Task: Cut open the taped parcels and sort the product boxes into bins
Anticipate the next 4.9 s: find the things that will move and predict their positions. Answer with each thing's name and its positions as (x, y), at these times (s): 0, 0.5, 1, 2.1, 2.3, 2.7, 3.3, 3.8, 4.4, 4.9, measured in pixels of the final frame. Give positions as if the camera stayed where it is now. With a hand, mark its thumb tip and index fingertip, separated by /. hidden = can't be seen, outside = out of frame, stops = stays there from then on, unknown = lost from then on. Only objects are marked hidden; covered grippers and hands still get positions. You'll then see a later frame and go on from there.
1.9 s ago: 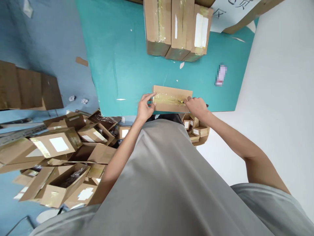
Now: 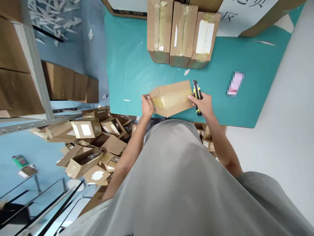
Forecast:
taped brown cardboard parcel: (171, 99) (185, 100) (187, 99) (187, 100) (186, 100) (189, 103) (184, 98) (185, 102) stops
yellow and black utility knife: (197, 98) (197, 103) (170, 159) (193, 148) (226, 131) (240, 139) (254, 127) (253, 127) (260, 146) (235, 138)
left hand: (151, 95)/(152, 95) (170, 99)/(170, 97) (173, 99)/(169, 97) (172, 101)/(168, 99) (171, 100)/(168, 97) (182, 97)/(182, 90) (195, 105)/(198, 97) (195, 106)/(198, 100) stops
right hand: (187, 95)/(192, 97) (197, 91)/(201, 85) (180, 116)/(178, 108) (187, 122)/(184, 119) (205, 104)/(203, 98) (203, 111)/(200, 108) (203, 106)/(203, 94) (203, 108)/(204, 101) (204, 116)/(203, 110) (204, 117)/(202, 112)

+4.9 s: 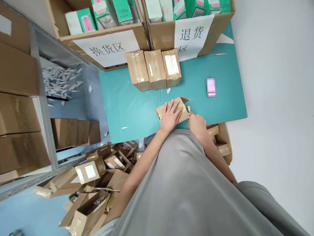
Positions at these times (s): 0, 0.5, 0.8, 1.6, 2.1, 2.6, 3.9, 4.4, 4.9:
taped brown cardboard parcel: (173, 111) (161, 116) (155, 121) (166, 118) (164, 116) (165, 118) (162, 118) stops
yellow and black utility knife: (189, 111) (197, 107) (190, 108) (191, 113) stops
crumpled white paper: hidden hidden hidden (166, 112) (166, 112) (166, 112) (150, 107) (145, 93) (156, 100)
left hand: (180, 113)/(183, 108) (161, 120)/(162, 114) (142, 131)/(143, 124) (161, 129)/(151, 117) (160, 126)/(154, 122) (156, 130)/(150, 118) (146, 111)/(146, 103) (139, 102)/(133, 85) (160, 124)/(160, 117)
right hand: (192, 118)/(190, 115) (197, 107)/(198, 104) (188, 110)/(191, 105) (177, 117)/(178, 101) (175, 111)/(178, 96) (183, 110)/(179, 108) (150, 110)/(143, 105) (145, 97)/(139, 90) (166, 119)/(161, 112)

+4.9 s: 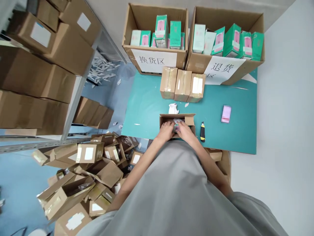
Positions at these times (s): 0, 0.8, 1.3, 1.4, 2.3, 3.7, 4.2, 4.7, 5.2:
taped brown cardboard parcel: (177, 125) (180, 129) (184, 136) stops
green and pink product box: (176, 127) (183, 128) (178, 125) (175, 123) (175, 114) (186, 114) (183, 116) (178, 119) (181, 110)
left hand: (171, 133)/(173, 126) (172, 130)/(175, 123) (163, 130)/(168, 121) (164, 131)/(165, 119) (153, 119)/(156, 116) (156, 118)/(162, 114) (160, 122)/(160, 116) (155, 119)/(166, 116) (160, 119)/(158, 115)
right hand: (178, 130)/(175, 122) (189, 131)/(188, 123) (185, 130)/(184, 115) (182, 127)/(186, 111) (180, 84)/(176, 80) (191, 81)/(182, 73) (188, 81)/(182, 76) (185, 88)/(174, 74) (176, 84)/(178, 80)

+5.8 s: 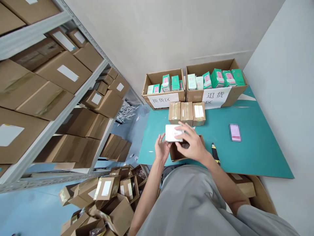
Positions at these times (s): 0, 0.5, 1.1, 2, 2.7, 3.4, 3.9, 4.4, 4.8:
green and pink product box: (174, 133) (175, 143) (183, 134) (185, 137) (185, 130) (179, 124) (155, 88) (159, 82) (162, 83)
right hand: (177, 141)/(174, 140) (180, 153)/(174, 149) (192, 123)/(189, 123) (194, 128)/(187, 131) (196, 118)/(187, 120) (184, 135)/(182, 128) (160, 100)/(161, 96) (160, 86)/(161, 88) (172, 101)/(170, 100)

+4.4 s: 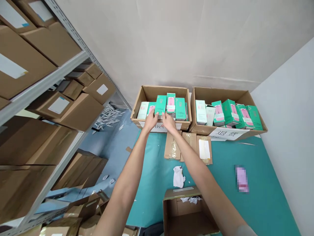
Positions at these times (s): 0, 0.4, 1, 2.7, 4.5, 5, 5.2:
taped brown cardboard parcel: (190, 214) (190, 214) (190, 214) (192, 204) hidden outside outside
crumpled white paper: (179, 177) (179, 177) (179, 179) (183, 206) stops
left hand: (158, 111)/(158, 109) (165, 133)/(163, 126) (185, 183)/(182, 172) unknown
right hand: (161, 112)/(161, 112) (176, 139)/(173, 134) (177, 183)/(177, 175) (208, 202)/(204, 195) unknown

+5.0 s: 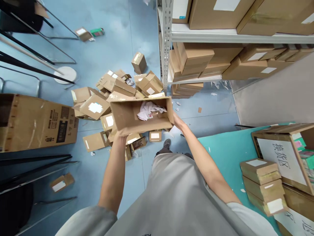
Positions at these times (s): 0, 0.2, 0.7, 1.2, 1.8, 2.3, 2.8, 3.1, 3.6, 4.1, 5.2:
taped brown cardboard parcel: (142, 115) (131, 97) (150, 88) hidden hidden hidden hidden hidden hidden hidden hidden
taped cardboard parcel with white labels: (270, 204) (270, 204) (270, 204) (270, 204) (271, 201) (266, 200) (240, 208) (230, 194) (226, 191) (224, 185) (226, 189)
right hand: (163, 105)/(159, 105) (155, 95)/(152, 100) (183, 136)/(183, 138) (222, 161)/(219, 161) (260, 196)/(263, 199) (258, 198)/(262, 206) (226, 211)/(239, 216) (222, 207)/(235, 204) (223, 201)/(224, 197) (227, 200)/(221, 195) (235, 205)/(227, 197)

